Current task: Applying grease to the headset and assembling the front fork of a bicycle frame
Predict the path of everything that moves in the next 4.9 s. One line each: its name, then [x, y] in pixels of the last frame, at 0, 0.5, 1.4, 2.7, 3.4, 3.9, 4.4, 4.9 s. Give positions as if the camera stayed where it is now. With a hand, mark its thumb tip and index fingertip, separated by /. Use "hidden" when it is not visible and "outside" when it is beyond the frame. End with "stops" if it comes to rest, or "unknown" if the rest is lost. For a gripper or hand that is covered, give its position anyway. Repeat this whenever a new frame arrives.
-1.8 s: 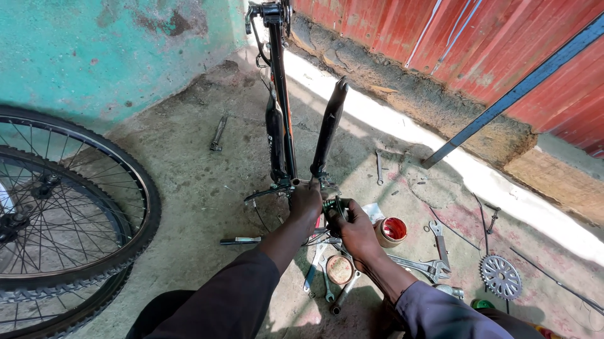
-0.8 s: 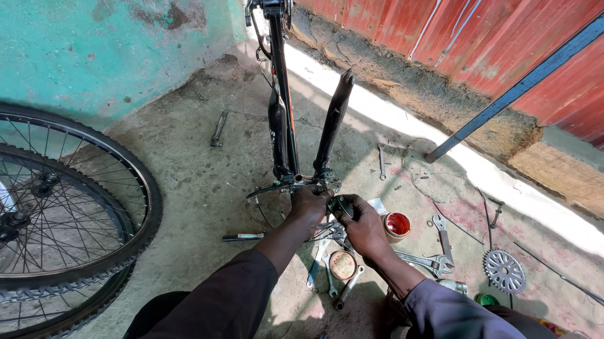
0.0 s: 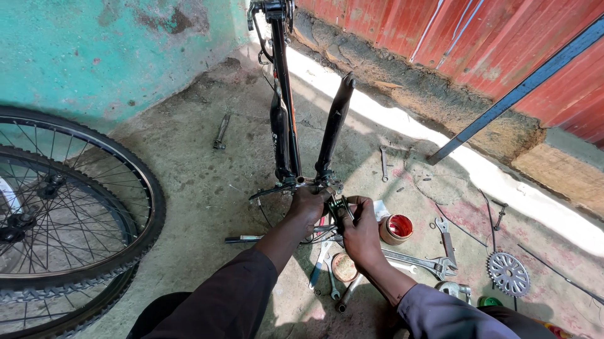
left hand: [329, 189]/[328, 194] [329, 186]/[331, 193] [324, 200]/[332, 206] [318, 200]/[327, 210] [320, 209]/[329, 216] [311, 203]/[319, 199] [314, 200]/[324, 196] [315, 214]/[328, 208]
right hand: [338, 210]/[348, 202] [339, 203]/[340, 211] [337, 200]/[339, 208] [338, 198]/[330, 207] [342, 202]/[333, 207] [328, 205]/[331, 206] [327, 202]/[329, 209] [328, 209]/[345, 206]

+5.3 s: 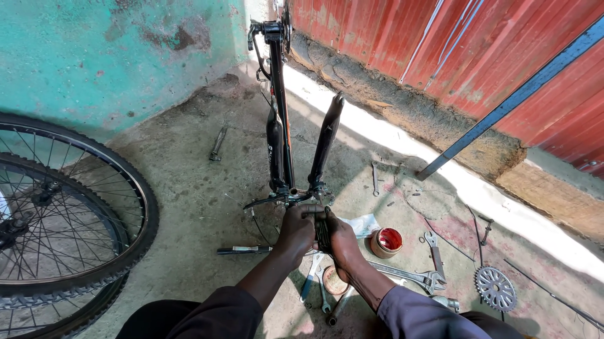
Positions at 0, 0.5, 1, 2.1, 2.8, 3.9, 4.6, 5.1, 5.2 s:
green and black folding hex key set: [323, 233] [322, 226] [323, 227] [328, 223] [324, 225] [330, 221] [332, 224] [333, 220] [332, 219]
left hand: [309, 224]/[324, 211] [306, 226]/[320, 213] [312, 222]/[322, 226] [316, 217]/[323, 212] [313, 221]/[323, 225] [323, 204]/[325, 208] [322, 206]/[324, 212] stops
right hand: [327, 217]/[313, 221] [336, 214]/[329, 220] [340, 211]/[328, 220] [338, 207]/[335, 219] [336, 210]/[327, 220] [319, 229]/[334, 215] [321, 226]/[331, 228] [326, 222]/[332, 217] [326, 222]/[332, 216]

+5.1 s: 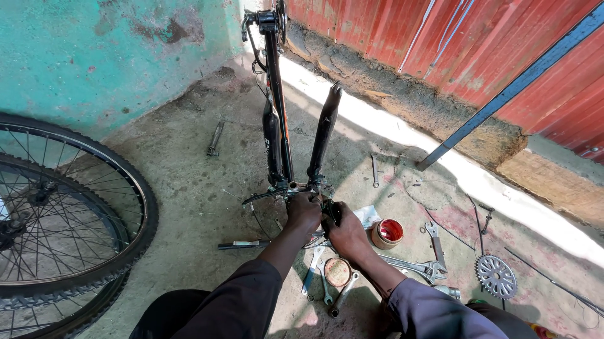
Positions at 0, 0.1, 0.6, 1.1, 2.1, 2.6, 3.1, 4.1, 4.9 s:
left hand: [315, 196]/[321, 207] [316, 196]/[321, 206] [320, 195]/[323, 199] [328, 201]/[320, 207] [331, 201]/[321, 205] [318, 196]/[321, 205] [320, 179]/[315, 182] [321, 170]/[325, 185] [323, 170]/[327, 184]
right hand: [324, 215]/[330, 209] [323, 214]/[329, 209] [329, 209]/[330, 210] [336, 207]/[329, 218] [339, 202]/[326, 215] [335, 203]/[326, 213] [331, 203]/[327, 215] stops

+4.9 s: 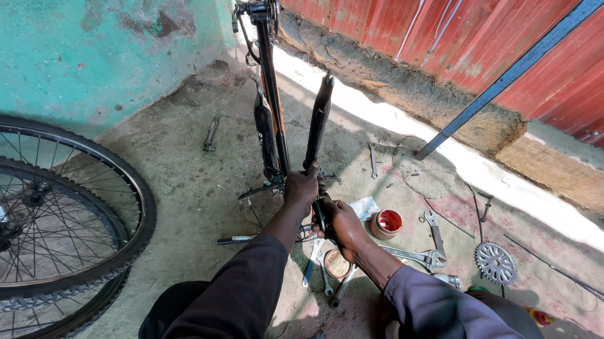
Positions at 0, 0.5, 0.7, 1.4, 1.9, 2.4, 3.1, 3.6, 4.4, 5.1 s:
green and black folding hex key set: [324, 213] [325, 216] [324, 215] [324, 199] [319, 194] [313, 194] [341, 191] [334, 193] [322, 184] [327, 169]
left hand: [317, 165]/[321, 179] [326, 175]/[309, 179] [323, 176]/[307, 178] [277, 152]/[258, 158] [281, 118]/[281, 137] [276, 123]/[278, 137] [283, 120]/[282, 138] [286, 122]/[282, 138] [284, 124]/[282, 136] [276, 142]/[264, 128]
right hand: [323, 196]/[322, 209] [318, 200]/[321, 210] [317, 202]/[320, 210] [309, 201]/[322, 194] [312, 189]/[313, 198] [310, 188]/[314, 197] [328, 184]/[340, 188] [320, 185]/[331, 187] [308, 175]/[321, 179] [313, 172]/[322, 163]

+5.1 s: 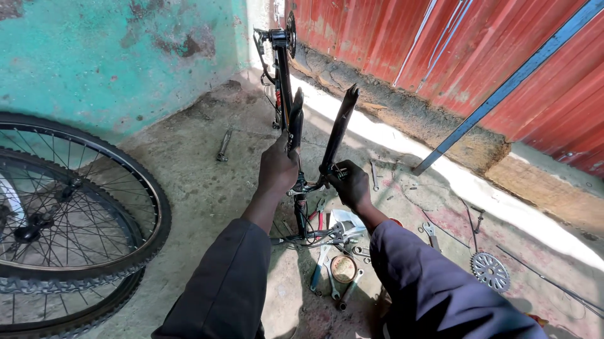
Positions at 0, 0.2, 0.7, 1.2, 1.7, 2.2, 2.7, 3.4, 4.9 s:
green and black folding hex key set: [339, 174] [340, 175] [342, 175] [342, 176] [344, 175] [331, 210] [311, 227] [311, 216] [305, 222]
left hand: [296, 146]/[285, 134] [299, 143]/[285, 132] [299, 138]/[286, 132] [299, 137]/[286, 131] [297, 139]/[283, 133] [278, 192]/[274, 184] [305, 202]/[306, 213] [306, 207]/[306, 210] [292, 208]/[293, 214]
right hand: [326, 177]/[334, 169] [329, 179]/[332, 171] [336, 179]/[335, 175] [330, 178]/[333, 172] [331, 178]/[335, 172] [337, 188]/[335, 199] [307, 216]/[311, 211] [309, 218]/[316, 206] [301, 215]/[305, 217]

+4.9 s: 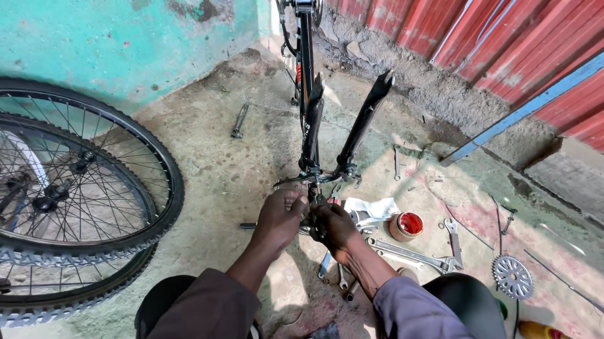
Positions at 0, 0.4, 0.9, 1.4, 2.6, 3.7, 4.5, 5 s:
left hand: [304, 197]/[304, 203] [316, 193]/[320, 208] [326, 204]/[320, 210] [305, 186]/[309, 202] [323, 198]/[321, 210] [331, 204]/[313, 205] [320, 200]/[325, 200] [319, 183]/[312, 205]
right hand: [313, 205]/[317, 206] [331, 200]/[325, 205] [338, 194]/[324, 212] [307, 209]/[312, 214] [325, 206]/[318, 210] [329, 205]/[315, 210] [338, 205]/[323, 214] [317, 213]/[325, 210]

